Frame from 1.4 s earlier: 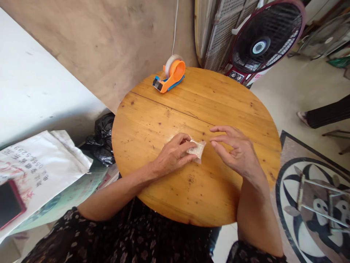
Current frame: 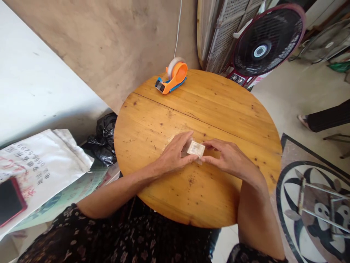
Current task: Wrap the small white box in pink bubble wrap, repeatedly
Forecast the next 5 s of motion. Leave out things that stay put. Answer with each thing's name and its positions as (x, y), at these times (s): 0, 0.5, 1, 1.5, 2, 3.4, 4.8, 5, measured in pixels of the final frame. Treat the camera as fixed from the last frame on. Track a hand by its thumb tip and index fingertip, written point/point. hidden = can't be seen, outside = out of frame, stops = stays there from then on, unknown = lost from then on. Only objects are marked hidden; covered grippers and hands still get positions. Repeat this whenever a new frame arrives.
small white box: (196, 150) (195, 150) (195, 150) (195, 147) (196, 146) (196, 143) stops
pink bubble wrap sheet: (196, 151) (195, 151) (194, 151) (195, 148) (196, 147) (196, 144) stops
left hand: (196, 157)/(194, 132) (196, 155)/(194, 134) (189, 145)/(188, 127) (190, 145)/(191, 133) (190, 145)/(196, 138) (188, 149)/(195, 127) (185, 151)/(193, 125) (186, 151)/(196, 128)
right hand: (203, 156)/(201, 145) (199, 159)/(198, 144) (200, 163)/(201, 140) (198, 152)/(197, 144) (194, 155)/(197, 141) (197, 149)/(199, 141) (198, 155)/(200, 137) (197, 152)/(198, 141)

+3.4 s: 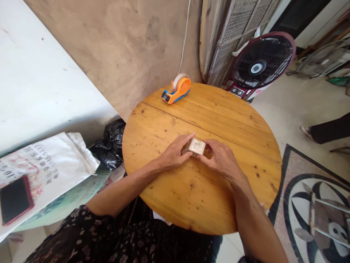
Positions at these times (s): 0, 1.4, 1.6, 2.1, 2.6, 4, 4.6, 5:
left hand: (190, 153)/(196, 134) (187, 155)/(194, 131) (188, 155)/(197, 135) (189, 157)/(200, 137) (186, 155)/(198, 144) (187, 154)/(196, 137) (188, 150)/(196, 141) (190, 149)/(197, 142)
right hand: (198, 154)/(200, 146) (199, 159)/(201, 143) (198, 157)/(199, 146) (199, 160)/(201, 146) (198, 158)/(200, 149) (201, 161)/(202, 153) (205, 157)/(208, 154) (205, 157)/(207, 154)

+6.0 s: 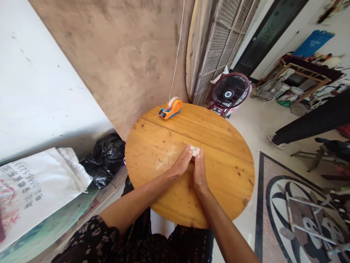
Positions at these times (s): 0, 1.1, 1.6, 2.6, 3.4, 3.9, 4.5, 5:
small white box: (195, 151) (192, 156) (192, 156) (191, 155) (193, 156) (193, 156) (191, 166) (190, 167)
left hand: (190, 150)/(190, 145) (183, 156)/(184, 150) (185, 156)/(185, 151) (185, 157)/(187, 152) (187, 162)/(192, 155) (188, 164)/(191, 161) (188, 164)/(184, 169) (186, 160)/(185, 164)
right hand: (200, 155)/(202, 149) (206, 168)/(207, 160) (202, 169)/(199, 164) (196, 153)/(193, 153) (198, 144)/(197, 148) (199, 139)/(200, 143) (205, 129)/(206, 134) (200, 130)/(200, 133)

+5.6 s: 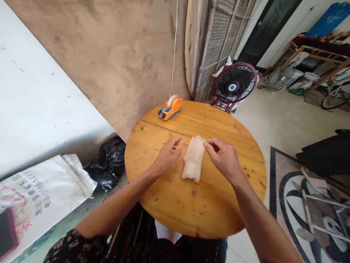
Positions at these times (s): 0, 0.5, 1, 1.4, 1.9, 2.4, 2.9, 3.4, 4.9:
pink bubble wrap sheet: (194, 159) (193, 159) (196, 160) (201, 158) (203, 159) (202, 163) (200, 160) (202, 162) (194, 168)
left hand: (182, 150)/(183, 140) (197, 142)/(196, 139) (197, 139)/(193, 141) (193, 138)/(191, 141) (198, 148)/(188, 153) (205, 157)/(191, 151) (189, 151)/(189, 133) (200, 156)/(195, 157) (185, 147)/(186, 149)
right hand: (206, 143)/(206, 148) (196, 146)/(199, 143) (204, 144)/(203, 148) (216, 148)/(218, 154) (218, 149)/(219, 155) (217, 148)/(218, 152) (214, 145)/(216, 152) (216, 147)/(216, 153) (217, 150)/(216, 151)

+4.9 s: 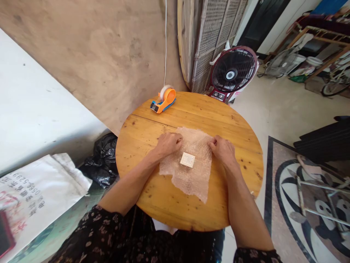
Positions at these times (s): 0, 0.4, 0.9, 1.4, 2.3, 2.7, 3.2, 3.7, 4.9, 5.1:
small white box: (188, 161) (188, 161) (188, 161) (188, 161) (188, 161) (187, 160) (229, 139) (232, 143) stops
left hand: (179, 141)/(181, 143) (183, 142)/(188, 142) (186, 147)/(187, 151) (194, 143)/(198, 141) (193, 144)/(197, 137) (192, 141)/(199, 141) (191, 138)/(198, 139) (191, 138)/(198, 140) (185, 175)/(190, 148) (183, 176)/(189, 150)
right hand: (212, 143)/(212, 144) (212, 144)/(210, 144) (217, 142)/(214, 139) (198, 155)/(207, 125) (210, 143)/(211, 138) (188, 169)/(183, 151) (226, 143)/(229, 136) (214, 155)/(210, 152) (196, 167)/(192, 149) (198, 168)/(193, 148)

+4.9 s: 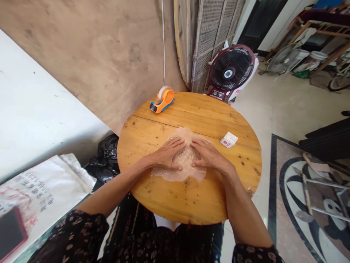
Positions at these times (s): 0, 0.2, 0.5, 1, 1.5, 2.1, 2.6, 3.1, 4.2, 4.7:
pink bubble wrap sheet: (185, 155) (185, 159) (184, 158) (185, 162) (187, 161) (186, 163) stops
left hand: (182, 171)/(187, 145) (181, 172)/(187, 147) (176, 170)/(184, 144) (175, 165)/(185, 153) (179, 172)/(184, 157) (181, 174)/(188, 154) (178, 175)/(184, 149) (177, 177)/(184, 152) (178, 172)/(185, 150) (179, 172)/(184, 152)
right hand: (193, 164)/(189, 146) (196, 164)/(191, 146) (198, 164)/(192, 145) (198, 164)/(193, 146) (199, 165)/(194, 145) (199, 162)/(196, 143) (199, 170)/(195, 145) (198, 174)/(195, 152) (215, 156)/(213, 145) (229, 143)/(235, 137)

